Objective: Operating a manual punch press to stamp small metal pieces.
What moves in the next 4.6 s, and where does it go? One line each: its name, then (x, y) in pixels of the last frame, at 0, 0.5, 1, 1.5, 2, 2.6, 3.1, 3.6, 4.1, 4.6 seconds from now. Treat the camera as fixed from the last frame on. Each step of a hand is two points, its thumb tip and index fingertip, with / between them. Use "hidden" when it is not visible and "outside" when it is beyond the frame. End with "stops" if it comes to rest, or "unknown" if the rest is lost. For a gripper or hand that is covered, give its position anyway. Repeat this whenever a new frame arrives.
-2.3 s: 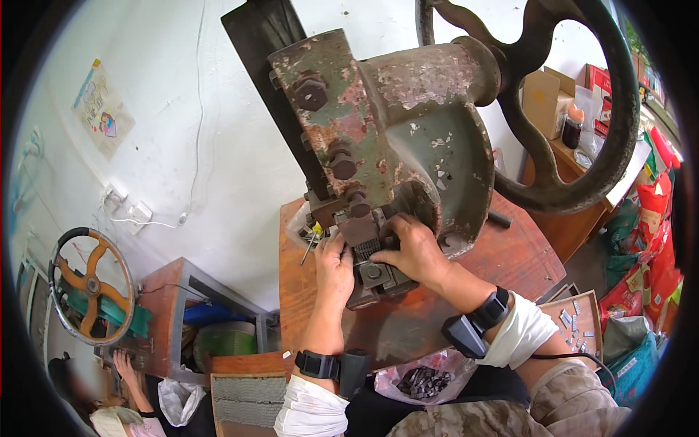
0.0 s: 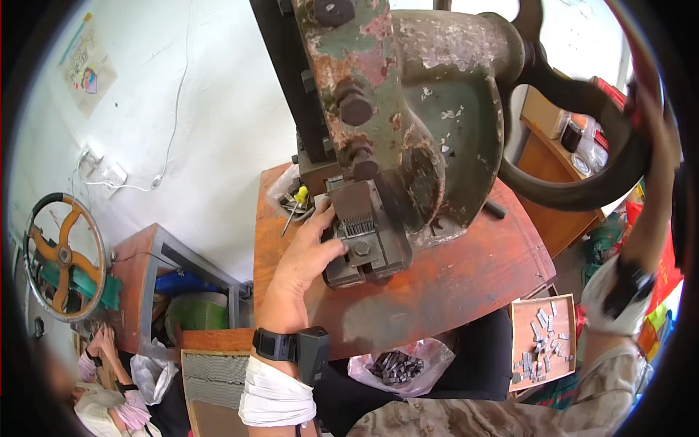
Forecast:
stack of small metal strips: (358, 227) (323, 211) (310, 312) (326, 308) (291, 345) hidden hidden hidden hidden hidden
stack of small metal strips: hidden hidden hidden hidden hidden outside outside outside (291, 431) (252, 424)
left hand: (351, 235)/(353, 205) (351, 215)/(332, 204) (320, 320)/(296, 303) (336, 314)/(309, 301) (264, 336)/(295, 325) (339, 397)/(326, 390) outside outside (304, 430)/(297, 425) (221, 409)/(209, 405)

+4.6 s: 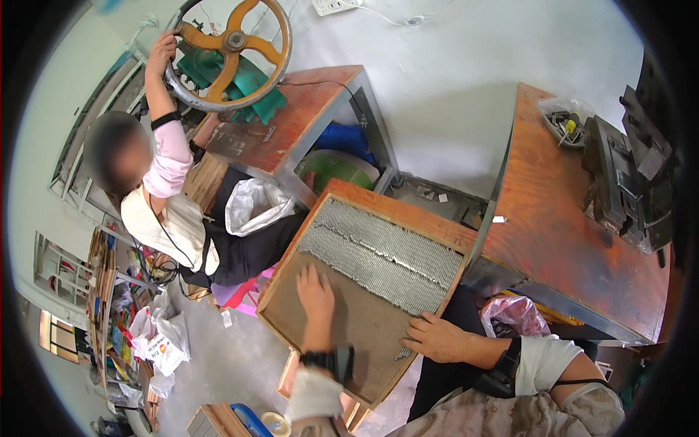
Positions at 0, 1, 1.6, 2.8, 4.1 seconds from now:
stack of small metal strips: (359, 310) (296, 260) (298, 284) (384, 333) (596, 260)
left hand: (328, 277)/(316, 266) (298, 260)/(294, 252) (297, 291)/(290, 278) (390, 336)/(374, 325) (567, 274)/(583, 237)
right hand: (419, 348)/(405, 340) (419, 350)/(405, 342) (419, 348)/(409, 340) (518, 334)/(513, 323) (571, 283)/(591, 240)

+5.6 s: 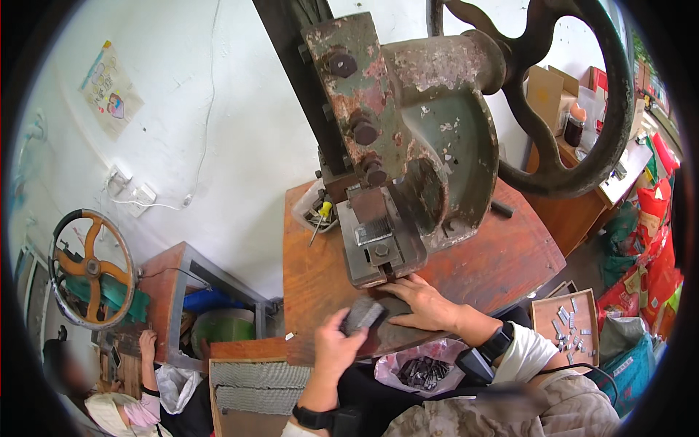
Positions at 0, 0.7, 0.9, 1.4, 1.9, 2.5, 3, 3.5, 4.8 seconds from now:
stack of small metal strips: (363, 316) (359, 233) (360, 236) (373, 231) (378, 227) (376, 231) (378, 230) (381, 234) (375, 236)
left hand: (364, 329)/(346, 308) (360, 229)/(352, 219) (348, 229)/(348, 219) (355, 228)/(353, 215) (358, 229)/(356, 209) (360, 231)/(359, 209) (359, 232)/(360, 211) (362, 237)/(361, 211) (366, 242)/(370, 216)
right hand: (393, 319)/(382, 287) (405, 322)/(396, 305) (411, 318)/(403, 299) (369, 260)/(383, 200) (377, 246)/(386, 190) (388, 240)/(390, 195) (395, 239)/(395, 197) unknown

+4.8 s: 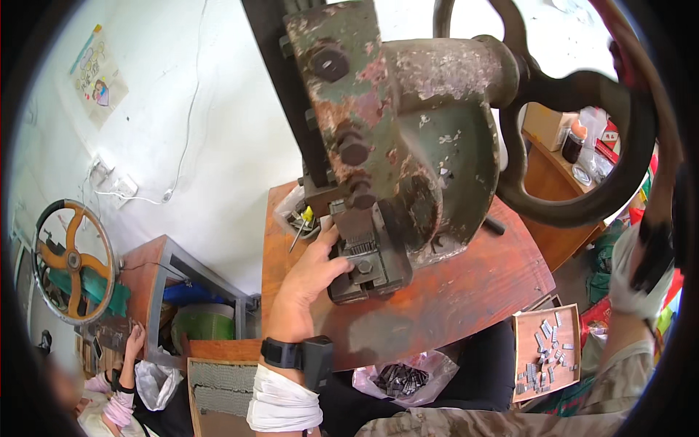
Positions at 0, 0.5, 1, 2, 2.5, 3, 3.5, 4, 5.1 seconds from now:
stack of small metal strips: (359, 248) (350, 239) (292, 302) (372, 329) (371, 328) (382, 321) (318, 371) hidden hidden
left hand: (350, 254)/(355, 225) (372, 239)/(356, 226) (295, 311)/(292, 295) (375, 345)/(350, 309) (368, 343)/(351, 321) (382, 337)/(369, 315) (298, 371)/(330, 361) (390, 379)/(380, 371) (363, 328)/(346, 310)

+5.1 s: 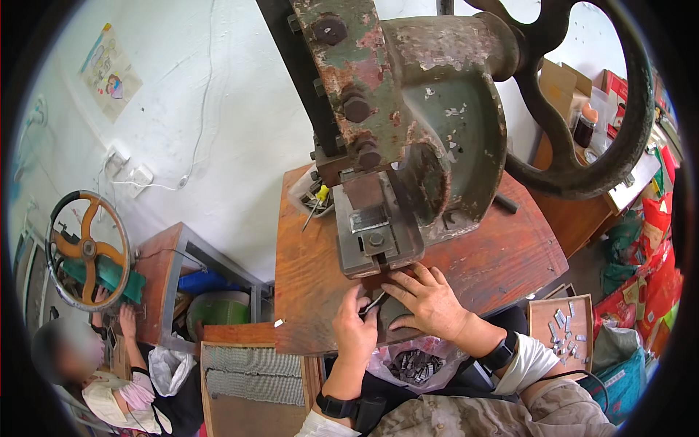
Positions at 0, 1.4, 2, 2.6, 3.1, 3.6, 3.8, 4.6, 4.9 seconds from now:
stack of small metal strips: hidden hidden hidden hidden hidden (215, 381) (216, 379) (221, 403) (284, 279)
left hand: (375, 306)/(359, 287) (379, 313)/(368, 297) (377, 307)/(368, 290) (400, 369)/(400, 361) (219, 387)/(208, 385) (221, 386)/(212, 381) (221, 387)/(213, 381) (228, 399)/(223, 396) (289, 295)/(281, 282)
right hand: (399, 325)/(389, 286) (399, 330)/(392, 284) (407, 322)/(403, 280) (418, 309)/(418, 288) (433, 302)/(431, 286) (443, 295)/(442, 278) (442, 295)/(441, 278) (427, 305)/(425, 286) (416, 308)/(416, 289)

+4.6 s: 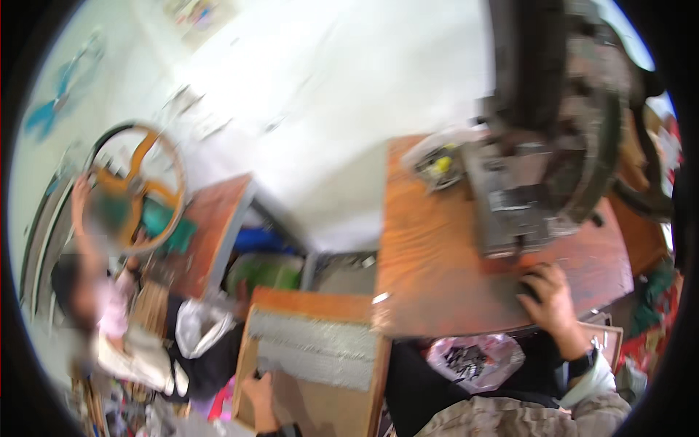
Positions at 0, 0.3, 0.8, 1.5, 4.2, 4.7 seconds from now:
stack of small metal strips: (260, 375) (400, 248) (444, 228) (498, 200) (476, 185) (446, 233)
left hand: (270, 372)/(263, 367) (405, 268)/(393, 252) (505, 193)/(489, 181) (474, 196)/(477, 178) (499, 194)/(481, 184) (455, 249)/(433, 235)
right hand: (524, 299)/(528, 280) (517, 300)/(522, 281) (513, 303)/(517, 285) (501, 241)/(518, 179) unknown

